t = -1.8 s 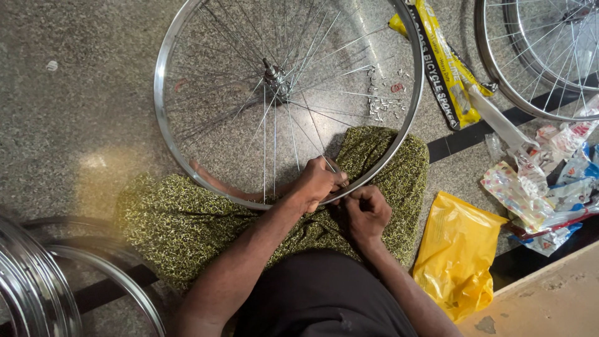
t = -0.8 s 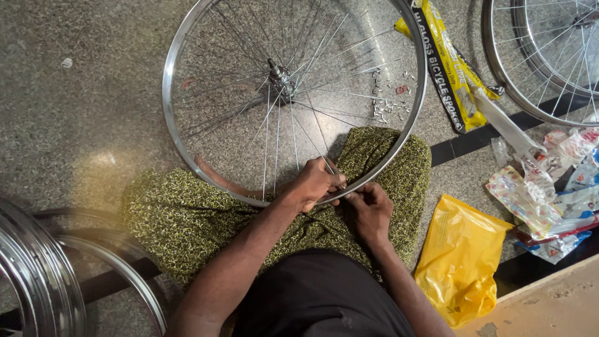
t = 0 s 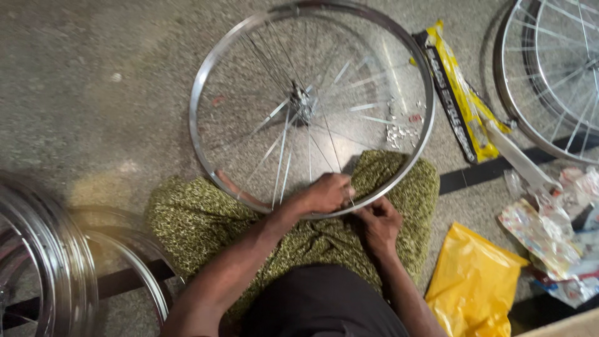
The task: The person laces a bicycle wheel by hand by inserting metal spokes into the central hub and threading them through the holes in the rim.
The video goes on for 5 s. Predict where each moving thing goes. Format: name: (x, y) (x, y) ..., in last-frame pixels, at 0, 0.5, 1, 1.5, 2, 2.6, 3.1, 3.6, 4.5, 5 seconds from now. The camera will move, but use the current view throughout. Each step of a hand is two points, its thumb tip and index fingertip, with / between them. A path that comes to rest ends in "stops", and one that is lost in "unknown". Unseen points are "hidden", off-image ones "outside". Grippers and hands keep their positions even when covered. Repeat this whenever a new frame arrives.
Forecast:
partly laced silver bicycle wheel: (307, 106) (306, 103) (306, 102) (302, 103) (301, 99) (298, 95) (236, 73) (239, 72) (250, 78) (263, 81)
left hand: (351, 193)/(345, 197) (359, 194)/(351, 202) (354, 194)/(345, 204) (350, 197)/(346, 204) (350, 195)/(342, 201) (329, 177)/(333, 171) (287, 161)/(289, 162) (293, 174)/(293, 177) (282, 182)/(273, 186) (276, 185)/(271, 192)
right hand: (354, 207)/(361, 207) (353, 204)/(360, 205) (352, 202)/(359, 204) (350, 206)/(357, 205) (349, 206)/(355, 204) (343, 205)/(349, 203) (306, 183)/(307, 176) (306, 180)/(307, 178) (317, 136)/(325, 130) (289, 108)/(295, 99)

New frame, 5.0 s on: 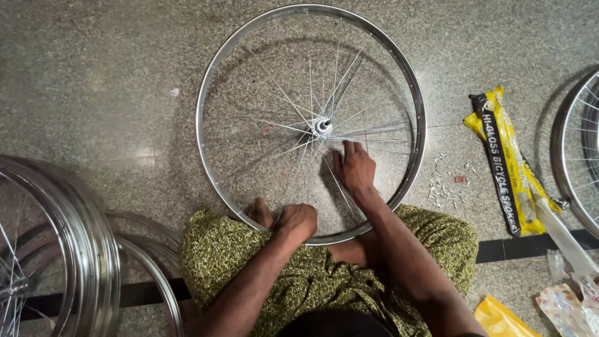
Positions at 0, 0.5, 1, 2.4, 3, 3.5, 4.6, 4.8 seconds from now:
left hand: (308, 222)/(302, 227) (327, 178)/(318, 187) (318, 160)/(315, 157) (320, 158)/(315, 158) (315, 171)/(315, 154) (284, 63)/(285, 63) (265, 13)/(264, 11) (258, 8)/(257, 2)
right hand: (336, 154)/(343, 147) (346, 144)/(348, 144) (333, 183)/(340, 167) (329, 151)/(330, 152) (322, 165)/(321, 170) (317, 168)/(327, 174) stops

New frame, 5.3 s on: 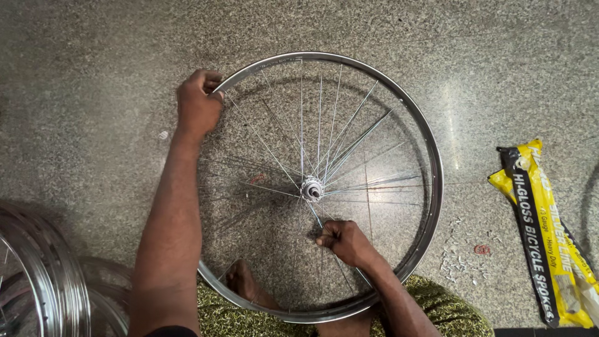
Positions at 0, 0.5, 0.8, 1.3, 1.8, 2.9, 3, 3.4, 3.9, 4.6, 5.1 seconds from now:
left hand: (221, 92)/(220, 78) (220, 95)/(220, 82) (253, 75)/(248, 69) (298, 56)/(299, 48) (299, 56)/(301, 54) (187, 200)/(171, 181) (188, 192)/(171, 171) (181, 179)/(170, 160) (184, 174)/(174, 159) (194, 139)/(192, 127) (210, 118)/(207, 96)
right hand: (318, 239)/(328, 247) (317, 241)/(328, 249) (318, 241)/(326, 248) (319, 240)/(323, 244) (321, 240)/(326, 246) (318, 235)/(335, 237) (317, 235)/(328, 234) (317, 239)/(334, 245) (319, 240)/(327, 245) (322, 244)/(334, 250) (323, 247)/(334, 253)

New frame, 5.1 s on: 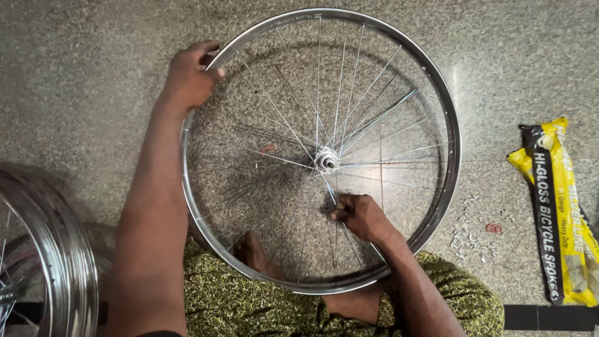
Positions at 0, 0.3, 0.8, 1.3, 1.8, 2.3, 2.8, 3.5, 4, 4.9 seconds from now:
partly laced silver bicycle wheel: (323, 155) (324, 155) (323, 160) (319, 141) (321, 137) (313, 145) (298, 142) (301, 144) (302, 138) (301, 136)
left hand: (223, 72)/(219, 48) (231, 66)/(234, 48) (232, 65)/(225, 43) (334, 252)/(328, 257) (344, 259)/(335, 261) (359, 257)/(356, 251) (364, 242)/(359, 242) (366, 249)/(361, 248) (361, 246)/(352, 242) (360, 259)/(351, 263)
right hand: (331, 213)/(342, 219) (332, 212)/(342, 217) (333, 214)/(337, 213) (328, 212)/(340, 217) (416, 205)/(408, 204) (433, 298)/(429, 289) (379, 277)/(376, 277) (370, 276)/(373, 278) (372, 268)/(380, 270) (362, 262)/(371, 263)

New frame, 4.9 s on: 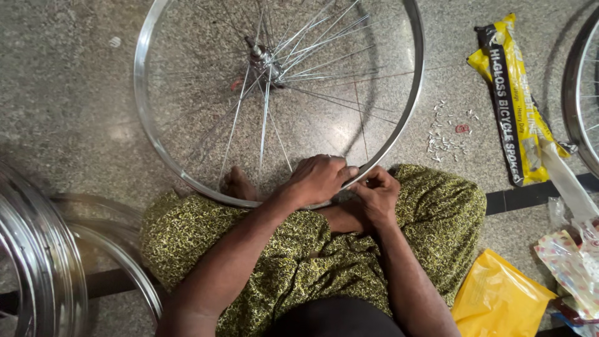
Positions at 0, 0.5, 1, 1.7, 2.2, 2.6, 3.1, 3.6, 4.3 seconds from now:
partly laced silver bicycle wheel: (273, 63) (272, 65) (273, 64) (286, 71) (293, 79) (306, 84) (312, 76) (307, 82) (300, 78)
left hand: (350, 174)/(342, 181) (349, 175)/(341, 181) (339, 162)/(337, 166) (327, 179)/(318, 172) (339, 187)/(335, 184) (355, 195)/(351, 191) (355, 191)/(350, 179) (310, 130)/(308, 135) outside
right hand: (350, 180)/(359, 179) (348, 182)/(356, 182) (347, 186)/(355, 185) (383, 172)/(386, 160) (410, 202)/(402, 189) (430, 223)/(419, 215) (331, 126)/(324, 126) (320, 136)/(314, 132) (310, 136)/(303, 140)

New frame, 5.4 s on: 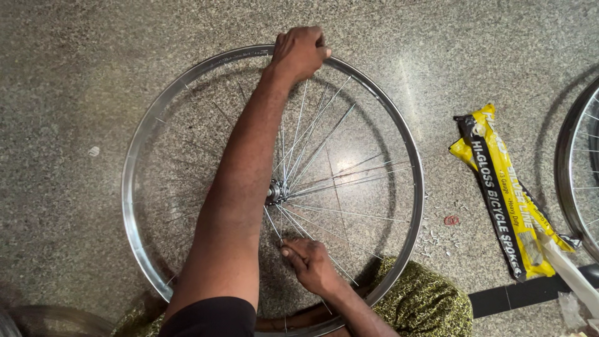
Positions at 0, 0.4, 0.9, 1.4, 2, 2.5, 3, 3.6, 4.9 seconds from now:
left hand: (328, 53)/(319, 55) (224, 38)/(229, 36) (186, 76)/(184, 72) (150, 85)/(149, 84) (136, 140)/(132, 130) (139, 169)/(129, 152) (130, 203)/(124, 192) (141, 211)/(136, 198) (108, 198)/(128, 199)
right hand: (286, 249)/(283, 251) (287, 247)/(285, 252) (287, 247)/(283, 243) (286, 247)/(285, 241) (288, 246)/(286, 248) (285, 246)/(285, 245) (283, 244)/(283, 243) (287, 240)/(285, 236) (290, 240)/(288, 236)

